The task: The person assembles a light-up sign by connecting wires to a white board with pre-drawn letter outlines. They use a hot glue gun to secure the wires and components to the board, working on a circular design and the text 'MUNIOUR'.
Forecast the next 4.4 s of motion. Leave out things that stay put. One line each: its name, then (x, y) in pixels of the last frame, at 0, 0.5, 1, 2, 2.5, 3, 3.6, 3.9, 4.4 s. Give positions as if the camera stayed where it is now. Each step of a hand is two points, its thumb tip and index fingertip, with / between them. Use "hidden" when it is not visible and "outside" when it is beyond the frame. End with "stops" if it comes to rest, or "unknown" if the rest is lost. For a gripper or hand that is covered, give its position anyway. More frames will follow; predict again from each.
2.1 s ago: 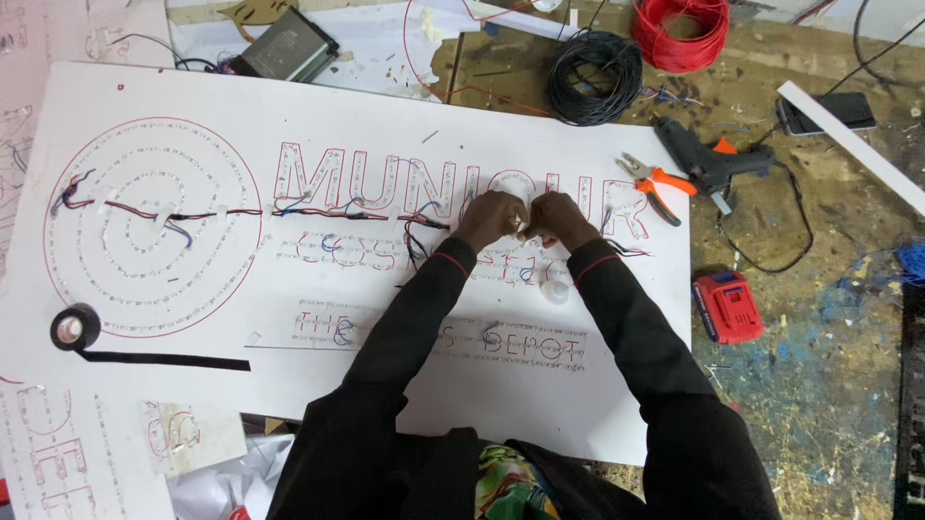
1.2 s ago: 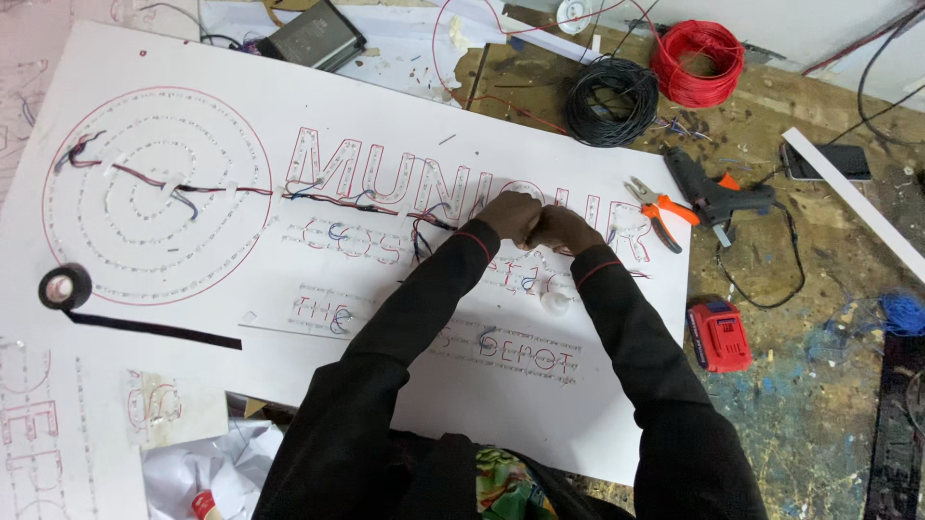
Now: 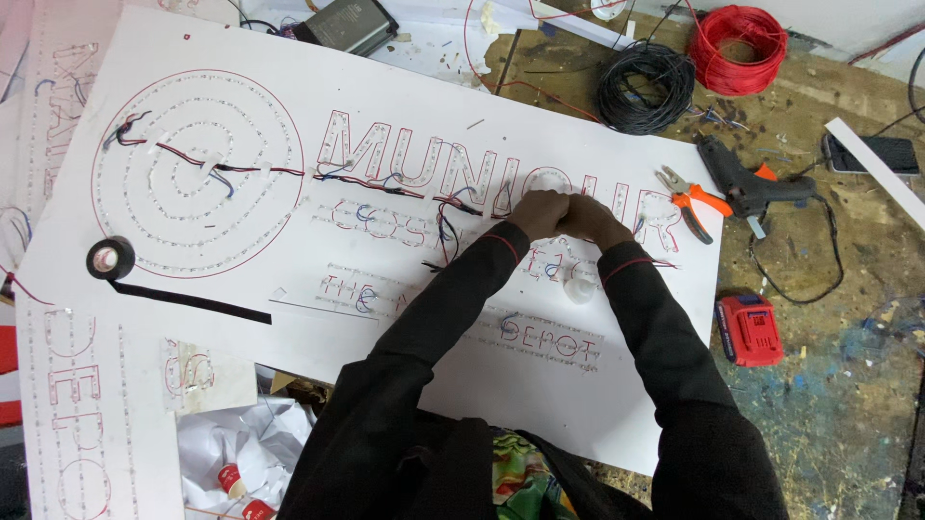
red and black wire bundle: (561, 228) (550, 226) (550, 228) (567, 226) (582, 229) (569, 222) (558, 225) stops
left hand: (580, 230)/(571, 218) (557, 230)/(555, 221) (557, 224)/(550, 226) (568, 217)/(567, 221) (582, 207)/(582, 217) (567, 198)/(567, 206) (568, 207)/(568, 204) (568, 214)/(567, 204) (563, 222)/(561, 222)

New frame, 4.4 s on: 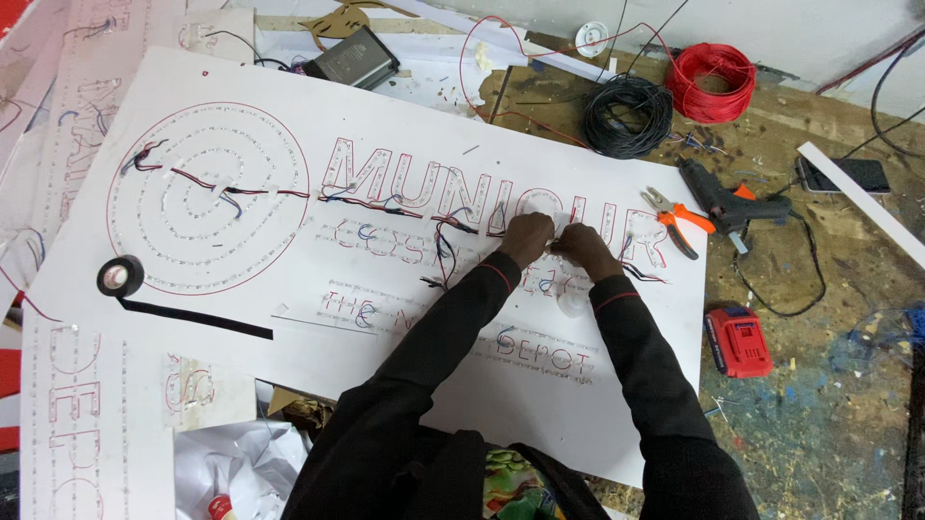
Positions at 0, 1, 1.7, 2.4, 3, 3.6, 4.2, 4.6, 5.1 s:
right hand: (537, 246)/(557, 253) (535, 252)/(556, 256) (540, 256)/(556, 262) (546, 253)/(558, 256) (542, 256)/(560, 258) (539, 253)/(553, 252) (542, 254)/(550, 252) (539, 258)/(551, 254) (560, 246)/(567, 250)

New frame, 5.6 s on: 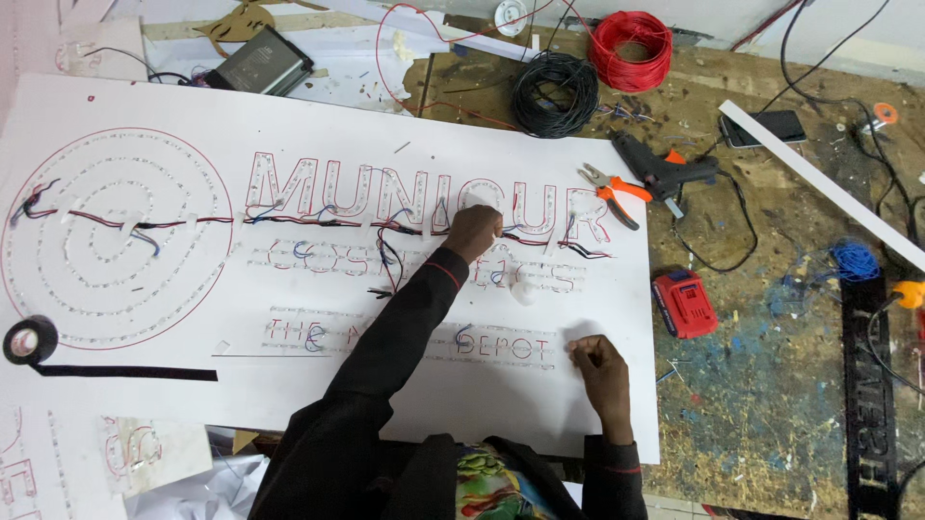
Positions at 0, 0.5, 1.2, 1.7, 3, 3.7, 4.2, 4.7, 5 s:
orange-handled pliers: (611, 191) (611, 191) (612, 185) (625, 211) (587, 348) stops
red battery pack: (684, 302) (684, 302) (684, 302) (684, 302) (662, 261) (629, 238) (629, 244) stops
red and black wire bundle: (509, 237) (514, 238) (514, 238) (514, 238) (578, 242) (575, 247) (578, 244) (587, 242) (591, 245)
left hand: (504, 238)/(508, 236) (496, 271)/(497, 267) (465, 338)/(465, 332) (581, 394)/(583, 384) (612, 282)/(612, 254) (616, 257)/(612, 250) stops
right hand: (576, 354)/(573, 352) (540, 356)/(543, 356) (602, 196)/(631, 183) (631, 200)/(628, 214) (641, 254)/(673, 264) (633, 216)/(660, 229) (647, 240)/(660, 236) (645, 243)/(661, 237) (640, 240)/(660, 237)

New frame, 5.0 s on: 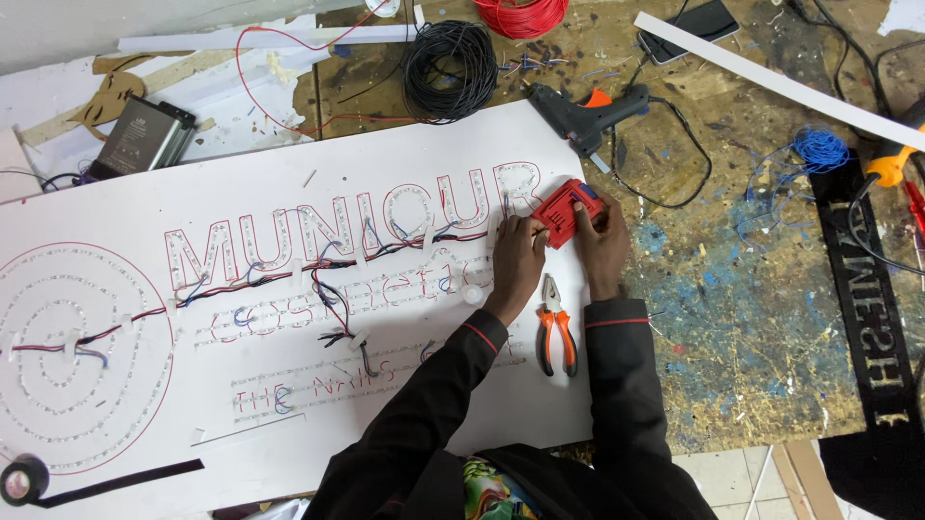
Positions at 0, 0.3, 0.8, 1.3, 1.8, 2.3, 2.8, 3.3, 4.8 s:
red and black wire bundle: (515, 228) (513, 229) (512, 233) (510, 234) (513, 232) (516, 234) (511, 234) (510, 232) (491, 234)
right hand: (572, 202)/(595, 190) (565, 206)/(596, 187) (550, 223)/(598, 195) (553, 221)/(600, 197) (558, 225)/(610, 199) (552, 228)/(605, 202) (554, 227)/(604, 199) (554, 231)/(604, 202) (543, 222)/(610, 190)

